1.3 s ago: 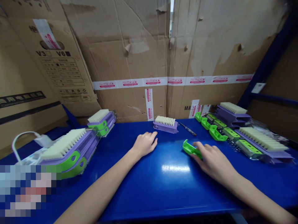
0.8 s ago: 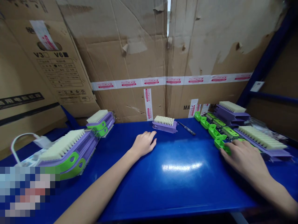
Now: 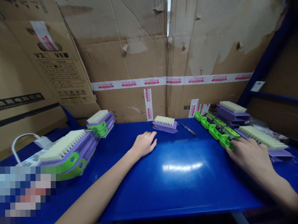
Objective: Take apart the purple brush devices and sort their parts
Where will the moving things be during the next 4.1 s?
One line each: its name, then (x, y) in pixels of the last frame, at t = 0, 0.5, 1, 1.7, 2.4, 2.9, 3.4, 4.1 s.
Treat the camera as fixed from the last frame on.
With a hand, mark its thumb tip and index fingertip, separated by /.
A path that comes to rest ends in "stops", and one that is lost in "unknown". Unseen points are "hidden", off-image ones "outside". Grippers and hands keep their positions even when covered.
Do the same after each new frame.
purple brush body with white bristles: (165, 125) (165, 125) (164, 125) (166, 126) (164, 129) (161, 129) stops
left hand: (155, 139)/(155, 134) (155, 139)/(155, 134) (156, 139)/(155, 134) (161, 141)/(158, 128) (160, 139)/(155, 127) (159, 138)/(155, 128) (156, 135)/(150, 129) (156, 135)/(150, 128)
right hand: (227, 146)/(233, 151) (207, 135)/(213, 134) (166, 129)/(168, 118) (172, 123)/(174, 117) (174, 121)/(173, 118) (168, 127)/(168, 119) (170, 126)/(168, 118) (249, 135)/(261, 133)

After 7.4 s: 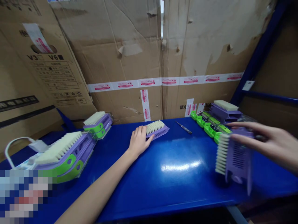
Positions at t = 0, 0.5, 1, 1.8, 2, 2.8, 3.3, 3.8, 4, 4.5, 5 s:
purple brush body with white bristles: (237, 157) (188, 156) (183, 151) (215, 131) (247, 124) (253, 130) (256, 134) (257, 134) (255, 139) stops
left hand: (153, 135)/(147, 128) (153, 135)/(147, 128) (152, 135)/(147, 128) (153, 135)/(147, 128) (153, 135)/(147, 128) (152, 135)/(148, 128) (153, 134)/(147, 128) (152, 135)/(148, 128) (152, 134)/(147, 126) (153, 136)/(144, 124) (149, 129)/(146, 127)
right hand: (236, 135)/(232, 126) (166, 135)/(174, 138) (179, 138)/(177, 139) (209, 130)/(207, 118) (231, 118)/(239, 111) unknown

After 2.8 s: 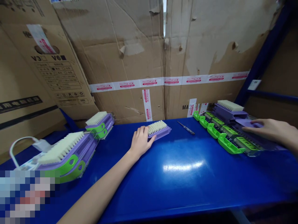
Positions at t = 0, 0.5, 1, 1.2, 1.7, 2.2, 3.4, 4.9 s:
purple brush body with white bristles: (158, 130) (158, 130) (158, 130) (158, 130) (156, 132) (156, 133) (167, 131) hidden
purple brush body with white bristles: (260, 132) (263, 135) (264, 136) (266, 142) stops
left hand: (154, 135)/(149, 128) (154, 135)/(149, 129) (154, 135)/(149, 129) (154, 135)/(149, 127) (155, 137)/(145, 124) (151, 130)/(147, 128) (160, 146)/(154, 129) (159, 142)/(155, 130)

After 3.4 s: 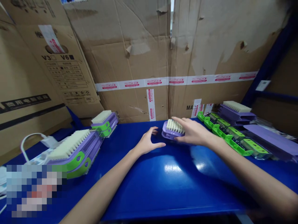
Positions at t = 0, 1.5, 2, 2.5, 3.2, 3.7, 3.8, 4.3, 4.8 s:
purple brush body with white bristles: (174, 131) hidden (275, 128) (284, 131) stops
left hand: (165, 146)/(159, 128) (164, 142)/(159, 130) (164, 142)/(160, 130) (164, 142)/(160, 130) (163, 141)/(160, 130) (159, 136)/(155, 127) (154, 130)/(151, 123) (133, 116)/(129, 111) (118, 111)/(107, 108)

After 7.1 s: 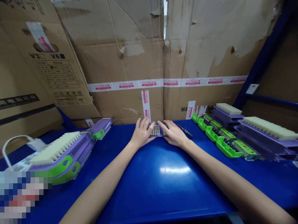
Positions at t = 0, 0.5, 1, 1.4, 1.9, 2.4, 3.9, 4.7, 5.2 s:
small dark screwdriver: (185, 131) (185, 131) (185, 131) (184, 130) (186, 127) (179, 126) (168, 132) (181, 126) (183, 131)
clear plastic cover: (162, 130) (169, 132) (169, 129) stops
left hand: (155, 135)/(155, 123) (151, 136)/(149, 124) (152, 136)/(148, 123) (156, 136)/(150, 124) (160, 132)/(153, 121) (160, 126)/(159, 120) (161, 124)/(161, 121) (163, 123)/(160, 121) (164, 123)/(161, 122)
right hand: (165, 134)/(158, 121) (165, 138)/(166, 119) (169, 134)/(172, 120) (175, 132)/(176, 119) (186, 127)/(183, 123) (176, 126)/(171, 126) (168, 133)/(165, 128) (181, 126)/(179, 123) (185, 131)/(184, 127)

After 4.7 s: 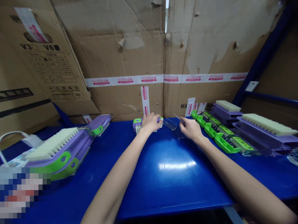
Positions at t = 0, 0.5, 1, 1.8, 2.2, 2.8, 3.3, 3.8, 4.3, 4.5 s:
purple brush with green end: (147, 124) (147, 125) (147, 125) (147, 125) (148, 126) (146, 123) (146, 121) (149, 119) (154, 118) (154, 118)
small white lint roller: (161, 122) (162, 121) (165, 119) (169, 122) (169, 124) (169, 124) (168, 126) (166, 128) stops
left hand: (162, 120)/(159, 117) (163, 119)/(161, 118) (166, 114)/(162, 116) (152, 125)/(147, 120) (155, 129)/(149, 120) (149, 126)/(142, 117) (146, 125)/(142, 118) (145, 123)/(146, 116) (148, 122)/(149, 113) (150, 122)/(149, 114)
right hand: (181, 123)/(178, 119) (184, 127)/(183, 124) (175, 122)/(177, 116) (171, 123)/(171, 120) (171, 124)/(170, 124) (172, 128)/(170, 124) (172, 130)/(170, 126) (170, 132)/(168, 128) stops

